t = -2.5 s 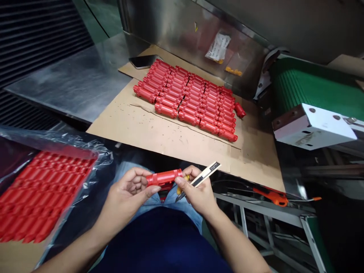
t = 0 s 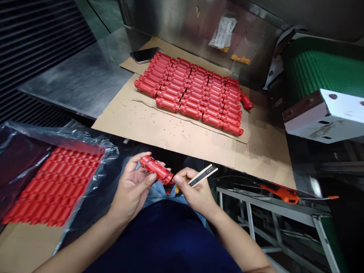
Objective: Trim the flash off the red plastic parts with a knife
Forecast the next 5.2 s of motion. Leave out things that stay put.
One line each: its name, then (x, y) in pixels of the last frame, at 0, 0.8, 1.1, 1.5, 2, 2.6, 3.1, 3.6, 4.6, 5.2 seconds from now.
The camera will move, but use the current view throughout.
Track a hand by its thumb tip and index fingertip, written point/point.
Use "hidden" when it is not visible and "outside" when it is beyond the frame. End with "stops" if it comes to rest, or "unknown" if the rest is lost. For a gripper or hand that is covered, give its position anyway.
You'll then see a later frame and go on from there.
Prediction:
red cylindrical plastic part: (156, 169) (157, 171) (157, 172) (157, 173) (157, 172) (158, 179) (158, 180) (159, 173) (151, 170) (152, 170)
cream and black utility knife: (198, 178) (202, 213) (198, 214) (201, 212) (197, 218) (193, 221) (192, 221) (195, 218) (201, 213) (199, 219)
left hand: (158, 171)/(150, 154) (155, 167)/(156, 152) (153, 169)/(156, 155) (153, 169)/(157, 155) (154, 168)/(156, 155) (157, 170)/(170, 161) (159, 171)/(171, 162) (158, 165)/(167, 154) (158, 176)/(143, 158) (158, 173)/(144, 157)
right hand: (174, 176)/(175, 185) (176, 201)/(170, 191) (169, 205)/(163, 194) (172, 202)/(168, 193) (169, 205)/(165, 195) (163, 213)/(154, 200) (163, 210)/(154, 203) unknown

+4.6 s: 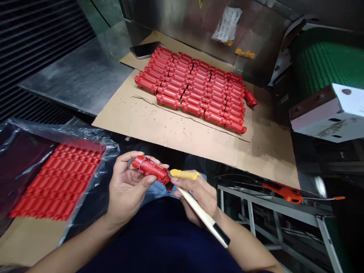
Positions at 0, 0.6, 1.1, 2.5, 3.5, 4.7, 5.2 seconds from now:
red cylindrical plastic part: (151, 168) (152, 168) (160, 170) (161, 175) (153, 169) (158, 174) (157, 177)
cream and black utility knife: (201, 213) (200, 219) (210, 197) (189, 188) (205, 209) (197, 214) (197, 219)
left hand: (158, 174)/(142, 156) (158, 171)/(144, 155) (162, 169)/(158, 155) (165, 184)/(159, 158) (157, 173)/(146, 154) (164, 183)/(156, 161) (165, 184)/(154, 164)
right hand: (177, 193)/(172, 180) (176, 192)/(170, 183) (181, 186)/(177, 183) (175, 179)/(174, 184) (178, 190)/(173, 178) (172, 190)/(167, 180) (174, 191)/(169, 182)

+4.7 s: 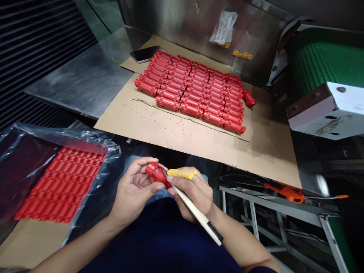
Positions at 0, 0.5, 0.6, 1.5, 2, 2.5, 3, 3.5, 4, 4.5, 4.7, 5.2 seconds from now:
red cylindrical plastic part: (158, 174) (157, 176) (157, 176) (166, 178) (163, 177) (167, 177) (162, 172) (162, 173) (163, 176) (162, 177) (162, 178) (158, 175)
cream and black utility knife: (196, 212) (196, 217) (197, 217) (191, 171) (207, 201) (206, 172) (207, 177) (222, 174) (212, 183) (210, 184) (210, 187) (205, 176)
left hand: (164, 183)/(156, 162) (165, 184)/(154, 164) (164, 183)/(152, 164) (166, 186)/(163, 158) (164, 180)/(159, 150) (167, 184)/(161, 154) (164, 179)/(154, 149) (161, 172)/(157, 147) (164, 178)/(160, 151) (163, 180)/(159, 153) (163, 180)/(159, 155) (157, 173)/(155, 150)
right hand: (171, 189)/(167, 179) (174, 191)/(169, 181) (175, 190)/(170, 181) (175, 177)/(176, 182) (177, 197)/(182, 202) (174, 172)/(171, 175) (177, 177)/(178, 183) (188, 172)/(187, 171) (181, 176)/(174, 170) (181, 176)/(173, 172) (180, 178)/(172, 174) (183, 176)/(177, 174)

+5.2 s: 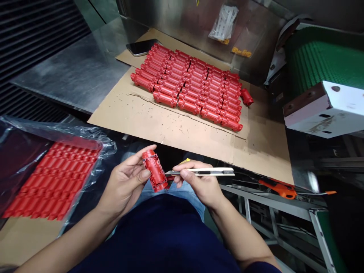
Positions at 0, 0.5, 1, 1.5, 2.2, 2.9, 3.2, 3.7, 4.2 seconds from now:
red cylindrical plastic part: (155, 171) (156, 171) (154, 169) (154, 169) (157, 170) (161, 175) (161, 176) (161, 175) (161, 180)
cream and black utility knife: (202, 172) (206, 181) (204, 205) (201, 210) (206, 196) (206, 160) (206, 158) (203, 188) (211, 170)
left hand: (153, 169)/(152, 146) (156, 171)/(154, 146) (155, 174)/(147, 146) (156, 174)/(148, 147) (157, 168)/(155, 148) (161, 177)/(159, 150) (160, 176)/(159, 151) (160, 171)/(161, 151) (161, 175)/(162, 157)
right hand: (180, 172)/(173, 170) (183, 178)/(180, 170) (175, 188)/(170, 178) (172, 190)/(168, 178) (174, 184)/(173, 175) (191, 156)/(184, 154) (201, 152)/(190, 152) (179, 170)/(174, 163) (182, 166)/(178, 164)

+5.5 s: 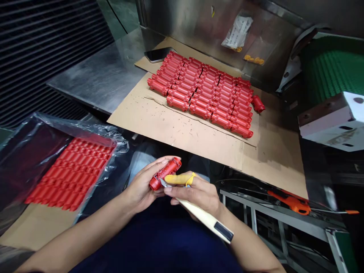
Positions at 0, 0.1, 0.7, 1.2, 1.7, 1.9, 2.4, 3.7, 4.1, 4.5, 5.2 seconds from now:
red cylindrical plastic part: (166, 174) (166, 174) (167, 175) (167, 174) (166, 172) (166, 165) (160, 164) (162, 165) (168, 168) (168, 171) (167, 172)
cream and black utility knife: (199, 214) (198, 214) (198, 215) (200, 218) (211, 222) (219, 197) (208, 212) (205, 217) (220, 183) (221, 182) (221, 188)
left hand: (169, 160)/(176, 158) (171, 161)/(178, 160) (171, 162)/(180, 162) (171, 161)/(177, 160) (170, 159)/(178, 158) (165, 156)/(169, 146) (164, 167)/(159, 151) (165, 167)/(158, 154) (170, 168)/(169, 150) (170, 173)/(167, 148) (169, 175)/(166, 148)
right hand: (171, 201)/(166, 188) (168, 202)/(164, 189) (167, 204)/(164, 191) (170, 204)/(162, 196) (171, 233)/(167, 223) (192, 206)/(186, 200) (185, 188)/(184, 174) (184, 188)/(178, 179) (193, 176)/(190, 169) (193, 177)/(188, 173) (192, 179)/(187, 176)

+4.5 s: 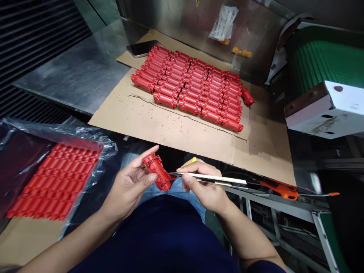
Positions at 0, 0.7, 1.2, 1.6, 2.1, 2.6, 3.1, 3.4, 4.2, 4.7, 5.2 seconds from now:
red cylindrical plastic part: (157, 171) (156, 173) (151, 169) (150, 169) (150, 168) (153, 171) (152, 168) (150, 167) (153, 170) (147, 168) (146, 169)
cream and black utility knife: (210, 178) (210, 185) (212, 191) (210, 196) (206, 199) (203, 170) (204, 201) (204, 209) (196, 217) (204, 213) (200, 212)
left hand: (158, 173)/(156, 148) (157, 175)/(154, 148) (152, 170)/(150, 147) (151, 170)/(150, 146) (152, 169)/(150, 145) (155, 175)/(150, 147) (152, 171)/(148, 146) (152, 169)/(148, 146) (152, 169)/(154, 150) (153, 173)/(142, 156) (154, 174)/(142, 157)
right hand: (182, 175)/(177, 173) (181, 178)/(175, 176) (182, 183)/(177, 179) (180, 187)/(174, 179) (176, 190)/(172, 178) (187, 165)/(179, 165) (183, 213)/(173, 206) (176, 195)/(171, 181) (173, 192)/(164, 187) (178, 192)/(174, 178) (175, 190)/(171, 179)

